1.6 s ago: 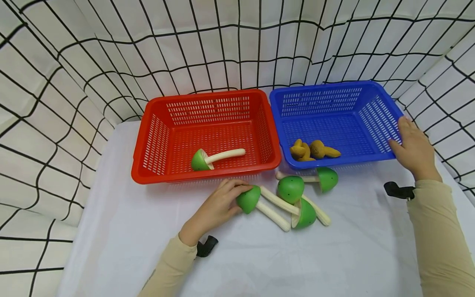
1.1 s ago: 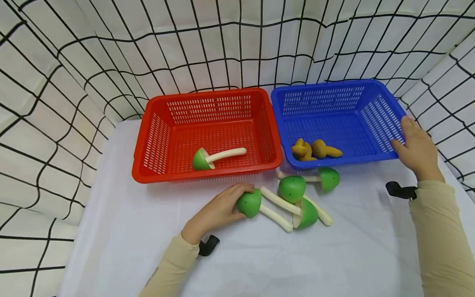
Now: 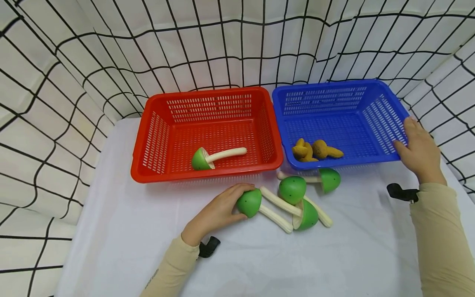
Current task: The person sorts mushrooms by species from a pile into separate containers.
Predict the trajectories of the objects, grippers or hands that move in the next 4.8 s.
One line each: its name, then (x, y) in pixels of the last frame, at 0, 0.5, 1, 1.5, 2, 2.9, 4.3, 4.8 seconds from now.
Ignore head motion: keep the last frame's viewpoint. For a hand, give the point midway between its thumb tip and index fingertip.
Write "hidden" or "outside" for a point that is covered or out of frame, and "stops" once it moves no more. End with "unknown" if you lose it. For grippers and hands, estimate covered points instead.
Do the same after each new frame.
green-capped toy mushroom with white stem: (259, 208) (259, 208) (259, 207) (258, 208) (255, 208) (240, 196) (186, 145) (179, 139)
left hand: (242, 202) (242, 202) (242, 202) (241, 204) (237, 205) (222, 197) (170, 150) (162, 142)

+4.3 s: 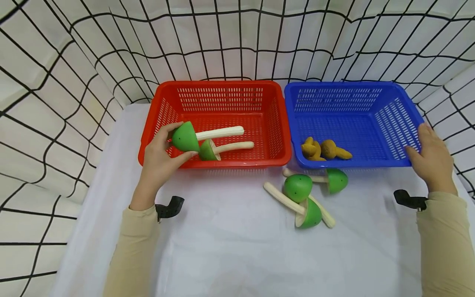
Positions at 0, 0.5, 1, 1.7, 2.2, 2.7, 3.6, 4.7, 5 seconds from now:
green-capped toy mushroom with white stem: (197, 136) (190, 129) (194, 133) (190, 141) stops
left hand: (180, 140) (172, 131) (176, 132) (175, 136) (175, 136) (175, 133) (175, 124) (266, 191) (268, 194)

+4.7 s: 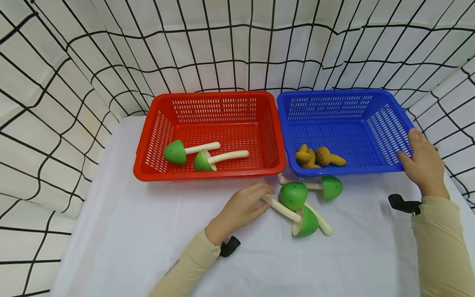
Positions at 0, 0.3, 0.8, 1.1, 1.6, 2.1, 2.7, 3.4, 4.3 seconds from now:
green-capped toy mushroom with white stem: (296, 218) (296, 218) (296, 218) (296, 218) (296, 218) (296, 218) (295, 217) (280, 218) (274, 215)
left hand: (262, 199) (265, 202) (263, 202) (263, 202) (263, 203) (264, 203) (263, 202) (251, 204) (242, 199)

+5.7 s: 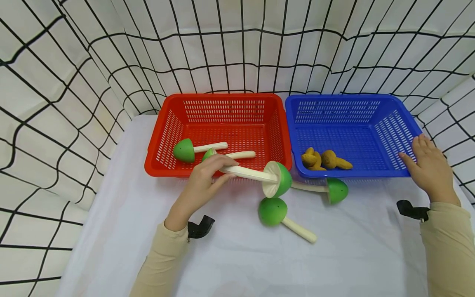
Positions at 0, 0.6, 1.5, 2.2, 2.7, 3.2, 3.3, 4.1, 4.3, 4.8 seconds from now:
green-capped toy mushroom with white stem: (266, 177) (254, 161) (240, 157) (234, 161) stops
left hand: (227, 173) (219, 161) (215, 158) (213, 158) (215, 159) (228, 169) (230, 172) (248, 204) (255, 208) (262, 210)

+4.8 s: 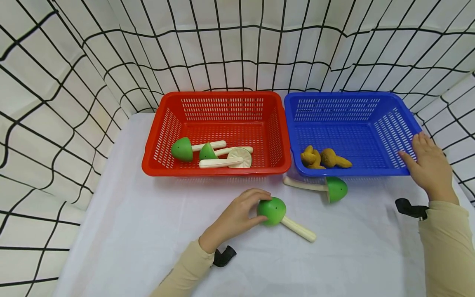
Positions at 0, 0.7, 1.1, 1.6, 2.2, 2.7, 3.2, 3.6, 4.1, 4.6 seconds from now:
green-capped toy mushroom with white stem: (282, 218) (283, 218) (282, 218) (282, 220) (281, 220) (281, 220) (281, 220) (282, 220) (282, 215) (275, 202)

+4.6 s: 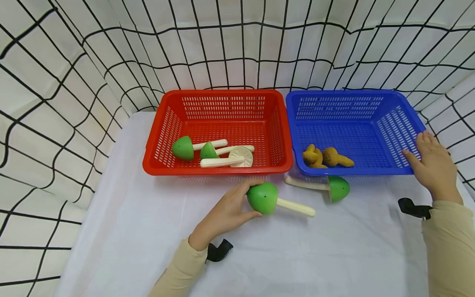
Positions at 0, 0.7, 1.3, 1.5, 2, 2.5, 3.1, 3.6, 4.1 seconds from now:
green-capped toy mushroom with white stem: (276, 201) (269, 190) (260, 171) (257, 167) (253, 158) (249, 152) stops
left hand: (253, 199) (245, 189) (236, 172) (235, 168) (230, 159) (227, 153) stops

